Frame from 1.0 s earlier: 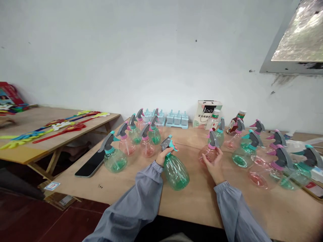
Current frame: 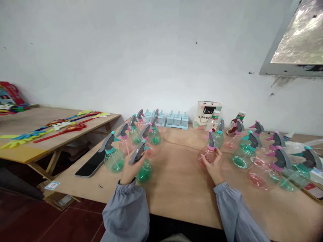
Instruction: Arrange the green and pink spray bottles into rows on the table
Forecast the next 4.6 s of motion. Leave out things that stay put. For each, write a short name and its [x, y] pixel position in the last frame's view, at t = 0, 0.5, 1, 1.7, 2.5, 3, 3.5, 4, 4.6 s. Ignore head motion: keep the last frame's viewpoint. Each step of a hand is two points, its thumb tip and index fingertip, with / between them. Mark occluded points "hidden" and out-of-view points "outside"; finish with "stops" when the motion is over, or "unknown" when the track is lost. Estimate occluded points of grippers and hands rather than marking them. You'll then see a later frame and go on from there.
green spray bottle with teal collar: [143, 166] [138, 162] stops
pink spray bottle: [208, 153] [206, 154] [192, 159] [179, 162] [180, 168] [180, 168] [181, 168] [182, 169] [175, 159]
green spray bottle with teal collar: [219, 138] [219, 138] [219, 138] [216, 138] [208, 145] [202, 148] stops
left hand: [148, 153]/[145, 152] [141, 149]/[130, 140] [190, 159]/[182, 141] [180, 144]/[176, 137] [177, 142]/[177, 145] [172, 141]/[175, 145] [170, 142]/[173, 145] [172, 143]/[176, 145] [183, 147]/[177, 138]
right hand: [202, 155]/[215, 148] [200, 156]/[211, 148] [187, 165]/[194, 151] [211, 142]/[224, 138] [203, 150]/[215, 142] [198, 154]/[208, 145] stops

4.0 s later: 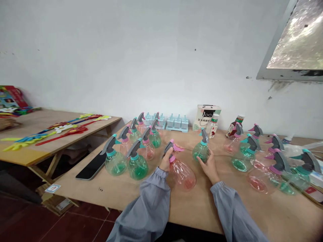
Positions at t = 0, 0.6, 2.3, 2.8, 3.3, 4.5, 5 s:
pink spray bottle: [182, 171] [175, 161] [172, 130] stops
green spray bottle with teal collar: [201, 151] [201, 150] [181, 164] [183, 166] [187, 167] [184, 171] [176, 163]
pink spray bottle: [264, 178] [264, 178] [264, 178] [264, 178] [223, 170] [209, 154] [209, 154]
left hand: [172, 145]/[176, 147] [183, 150]/[177, 140] [185, 154]/[183, 144] [181, 148]/[182, 143] [182, 148]/[182, 143] [179, 147]/[180, 151] [178, 146]/[177, 146]
right hand: [198, 156]/[208, 148] [197, 157]/[207, 148] [204, 171]/[213, 160] unknown

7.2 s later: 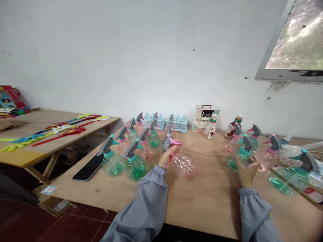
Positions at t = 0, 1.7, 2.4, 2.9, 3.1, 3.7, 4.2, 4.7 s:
pink spray bottle: [182, 163] [184, 169] [173, 162] [166, 155] stops
green spray bottle with teal collar: hidden [206, 156] [206, 155] [206, 155] [206, 155] [193, 162] [183, 168] [186, 176]
pink spray bottle: [231, 143] [231, 143] [231, 143] [231, 143] [231, 143] [231, 143] [232, 142] [219, 150]
left hand: [177, 145]/[177, 140] [182, 152]/[182, 151] [176, 150]/[176, 146] unknown

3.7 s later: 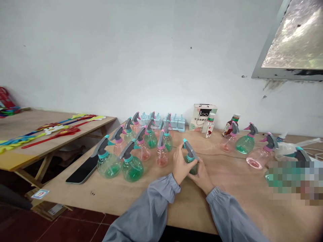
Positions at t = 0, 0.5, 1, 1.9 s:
green spray bottle with teal collar: [191, 161] [181, 168] [184, 176] [185, 179]
pink spray bottle: [229, 141] [230, 140] [217, 149] [210, 154]
left hand: [195, 158]/[185, 143] [184, 156]/[183, 147] [183, 150]/[182, 153] [184, 151]/[185, 158]
right hand: [186, 171]/[192, 157] [225, 134]/[240, 135] [212, 151]/[222, 146] [205, 157]/[215, 149]

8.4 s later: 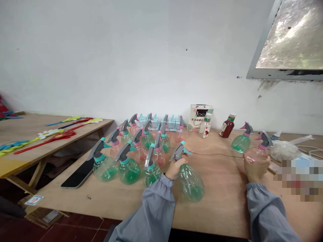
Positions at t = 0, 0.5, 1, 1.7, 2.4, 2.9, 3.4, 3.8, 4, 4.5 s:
green spray bottle with teal collar: [189, 179] [190, 176] [187, 173] [183, 170] [181, 149] [182, 148] [182, 147] [182, 145] stops
pink spray bottle: hidden [256, 153] [249, 156] [244, 156] [237, 159] [233, 160] [232, 160] [231, 160] [229, 161] [210, 169]
left hand: [187, 161]/[189, 155] [183, 156]/[184, 155] [185, 157]/[184, 156] [190, 156]/[187, 147] [188, 153]/[179, 145] [185, 155]/[176, 144] [183, 156]/[176, 147] [183, 154]/[176, 145] [184, 151]/[176, 143] [215, 171]/[200, 147]

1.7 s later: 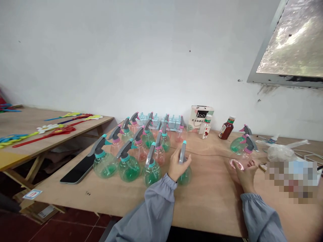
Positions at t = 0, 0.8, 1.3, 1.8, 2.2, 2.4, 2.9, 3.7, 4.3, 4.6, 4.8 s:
green spray bottle with teal collar: [183, 169] [182, 148] [182, 148] [182, 146] [182, 145] stops
pink spray bottle: [242, 158] [235, 160] [231, 161] [230, 162] [229, 162] [228, 163] [209, 170] [194, 181] [194, 185] stops
green spray bottle with pink collar: [239, 143] [239, 143] [239, 143] [239, 143] [239, 143] [239, 143] [239, 143] [230, 152] [223, 159] stops
left hand: [190, 156]/[188, 147] [188, 153]/[179, 145] [185, 155]/[176, 144] [183, 156]/[176, 146] [183, 154]/[176, 145] [183, 151]/[176, 143] [214, 171]/[200, 147] [197, 160]/[195, 152] [190, 151]/[188, 159] [189, 152]/[189, 160] [191, 154]/[190, 160]
right hand: [232, 160]/[250, 158] [227, 163]/[243, 159] [224, 166]/[237, 159] unknown

